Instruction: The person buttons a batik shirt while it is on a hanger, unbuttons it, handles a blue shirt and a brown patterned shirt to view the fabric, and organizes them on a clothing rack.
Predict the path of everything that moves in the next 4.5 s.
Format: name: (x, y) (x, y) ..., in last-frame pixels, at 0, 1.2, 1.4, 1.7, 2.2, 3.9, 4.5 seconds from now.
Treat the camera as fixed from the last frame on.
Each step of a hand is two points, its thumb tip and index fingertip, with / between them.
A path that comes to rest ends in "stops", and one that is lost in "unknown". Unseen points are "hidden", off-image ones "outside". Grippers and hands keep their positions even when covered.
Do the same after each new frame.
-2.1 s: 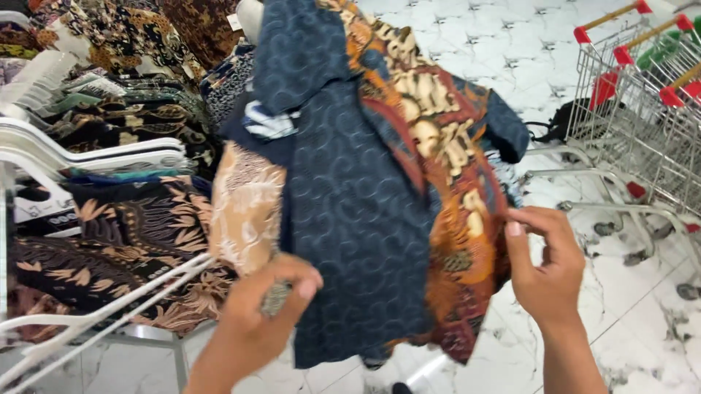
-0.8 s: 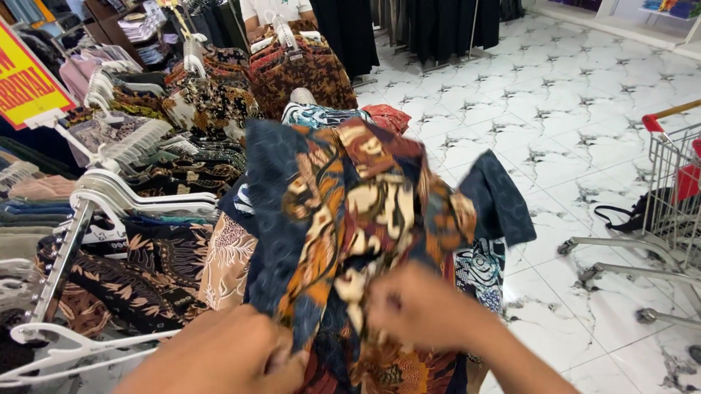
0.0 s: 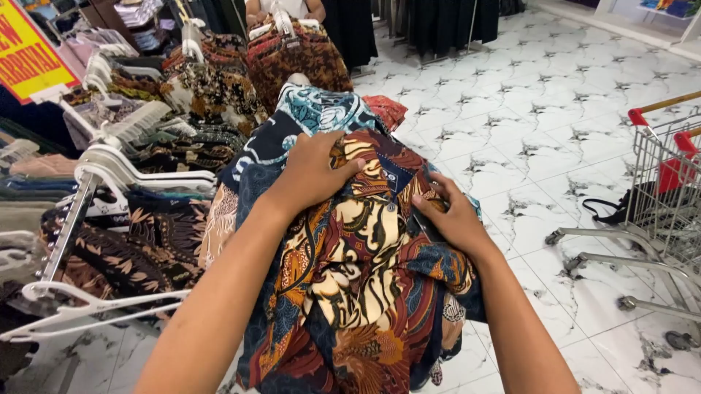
blue and orange batik shirt: (356, 263) outside outside outside outside outside outside
left hand: (363, 161)/(343, 136) outside outside outside outside outside outside
right hand: (414, 201)/(434, 172) outside outside outside outside outside outside

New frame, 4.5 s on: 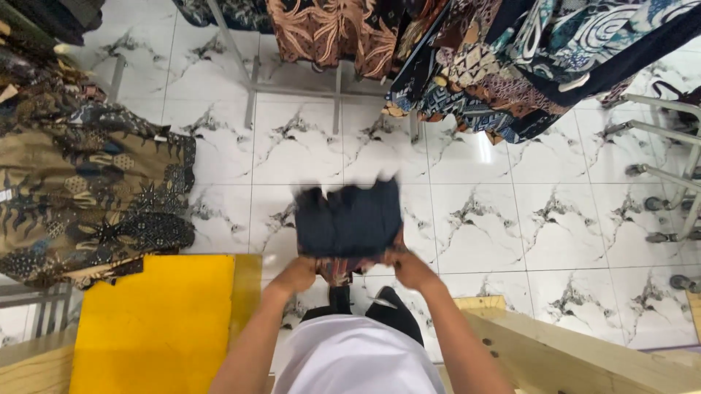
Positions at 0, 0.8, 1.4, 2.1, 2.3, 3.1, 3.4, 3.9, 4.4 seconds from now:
blue and orange batik shirt: (350, 228) (351, 243) (332, 187) (347, 36) (332, 18) outside outside outside outside
white plastic hanger: outside outside outside outside outside outside outside (364, 13) (363, 14)
left hand: (316, 269)/(321, 271) (312, 255)/(324, 249) (295, 170)/(287, 163) (314, 34)/(310, 33) (308, 7)/(304, 12) outside outside outside outside
right hand: (393, 260)/(385, 266) (397, 252)/(388, 253) (374, 178)/(359, 172) (383, 4)/(378, 2) outside outside outside outside/(385, 8) outside/(387, 7)

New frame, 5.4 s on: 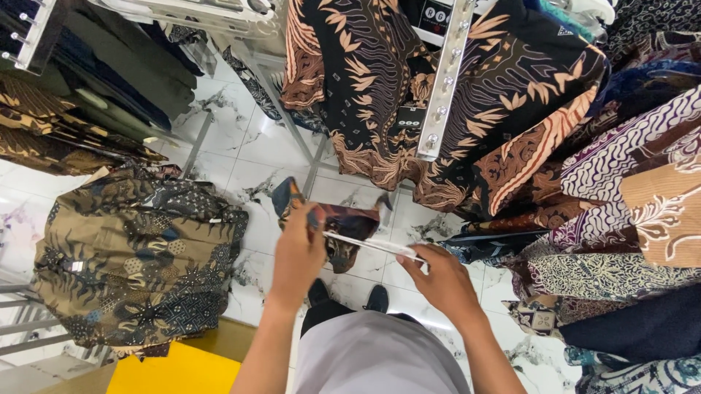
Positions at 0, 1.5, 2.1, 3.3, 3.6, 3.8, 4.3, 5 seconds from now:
blue and orange batik shirt: (337, 227) (283, 231) (210, 205) (205, 213) (228, 218) (233, 233) (257, 246) (255, 235)
white plastic hanger: (392, 248) (333, 228) (283, 220) (281, 225) (280, 232) (283, 237) (299, 252) (284, 239)
left hand: (322, 220)/(320, 204) (277, 244)/(275, 231) (197, 207)/(195, 190) (224, 238)/(221, 222) (226, 229)/(232, 212) (232, 232)/(238, 221) (244, 237)/(251, 225) (236, 228)/(242, 214)
right hand: (402, 261)/(404, 251) (337, 241)/(351, 236) (287, 239)/(293, 240) (273, 241)/(290, 242) (276, 243)/(288, 240) (275, 249)/(291, 244) (325, 252)/(323, 239) (325, 234)/(322, 236)

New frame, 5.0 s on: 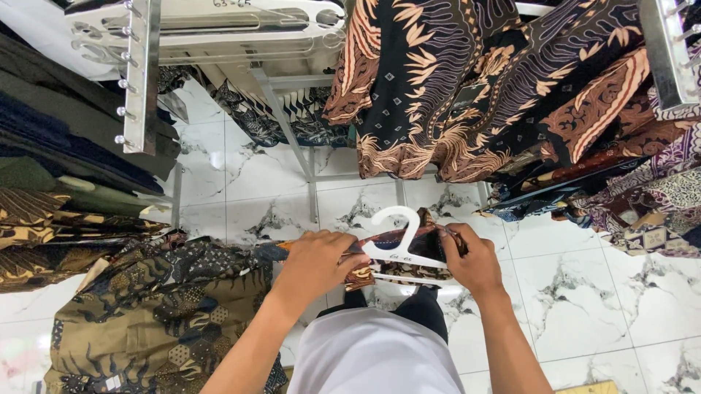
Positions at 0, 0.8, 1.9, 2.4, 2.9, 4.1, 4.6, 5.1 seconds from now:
blue and orange batik shirt: (378, 260) (396, 241) (555, 240) (544, 207) (523, 190) (473, 190) (484, 178) (514, 203)
white plastic hanger: (396, 255) (386, 220) (601, 199) (584, 156) (566, 142) stops
left hand: (365, 259)/(355, 244) (368, 241)/(354, 233) (615, 198)/(562, 198) (599, 163)/(541, 154) (476, 202)/(440, 187) (401, 309)/(400, 315) (484, 321)/(482, 327) (527, 324)/(514, 295)
right hand: (447, 233)/(443, 237) (434, 257)/(433, 228) (661, 207)/(651, 205) (657, 155)/(664, 151) (678, 151)/(690, 127) (526, 258)/(529, 249) (529, 190)/(542, 167) (612, 295)/(603, 303)

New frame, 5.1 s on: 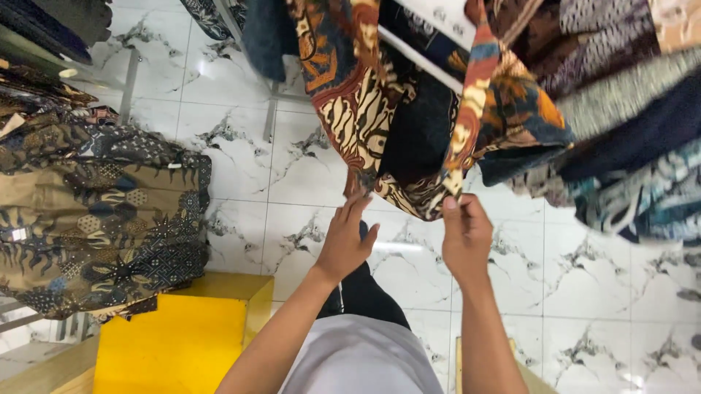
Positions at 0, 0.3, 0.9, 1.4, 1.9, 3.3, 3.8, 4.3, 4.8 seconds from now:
blue and orange batik shirt: (411, 115) (430, 163) (388, 186) (413, 170) (414, 166) (420, 175) (413, 165) (399, 150) (390, 143)
left hand: (377, 225)/(373, 197) (374, 262)/(380, 253) (380, 373)/(383, 361) (412, 360)/(417, 342) (430, 291)/(428, 279) (445, 352)/(445, 330) (428, 340)/(431, 325) (403, 310)/(408, 302) (375, 294)/(380, 289)
right hand: (454, 205)/(446, 213) (472, 243)/(460, 246) (381, 351)/(399, 321) (441, 329)/(439, 328) (472, 334)/(464, 332) (457, 355)/(446, 341) (433, 344)/(433, 335) (408, 323)/(408, 311) (385, 291)/(383, 288)

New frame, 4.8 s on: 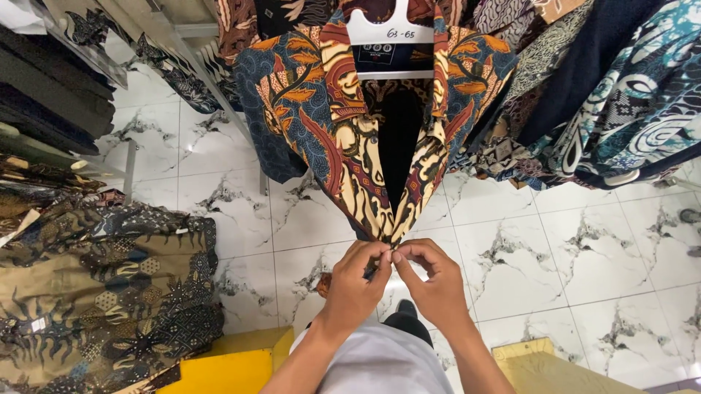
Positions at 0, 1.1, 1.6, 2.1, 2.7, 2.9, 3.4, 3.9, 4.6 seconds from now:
blue and orange batik shirt: (372, 142) (371, 152) (380, 147) (397, 127) (415, 126) (428, 120) (419, 121) (417, 124) (418, 118)
left hand: (388, 257)/(391, 253) (377, 268)/(385, 267) (397, 258)/(402, 255) (414, 183)/(402, 173) (414, 173)/(421, 176) (450, 177)/(450, 185) (465, 189)/(461, 196) (460, 215)/(459, 217) (480, 193)/(467, 193)
right hand: (397, 257)/(395, 256) (398, 245)/(400, 244) (423, 213)/(423, 231) (460, 219)/(468, 241) (478, 209)/(472, 223) (475, 189)/(475, 208) (475, 197)/(469, 201) (466, 223)/(470, 213) (473, 204)/(467, 194)

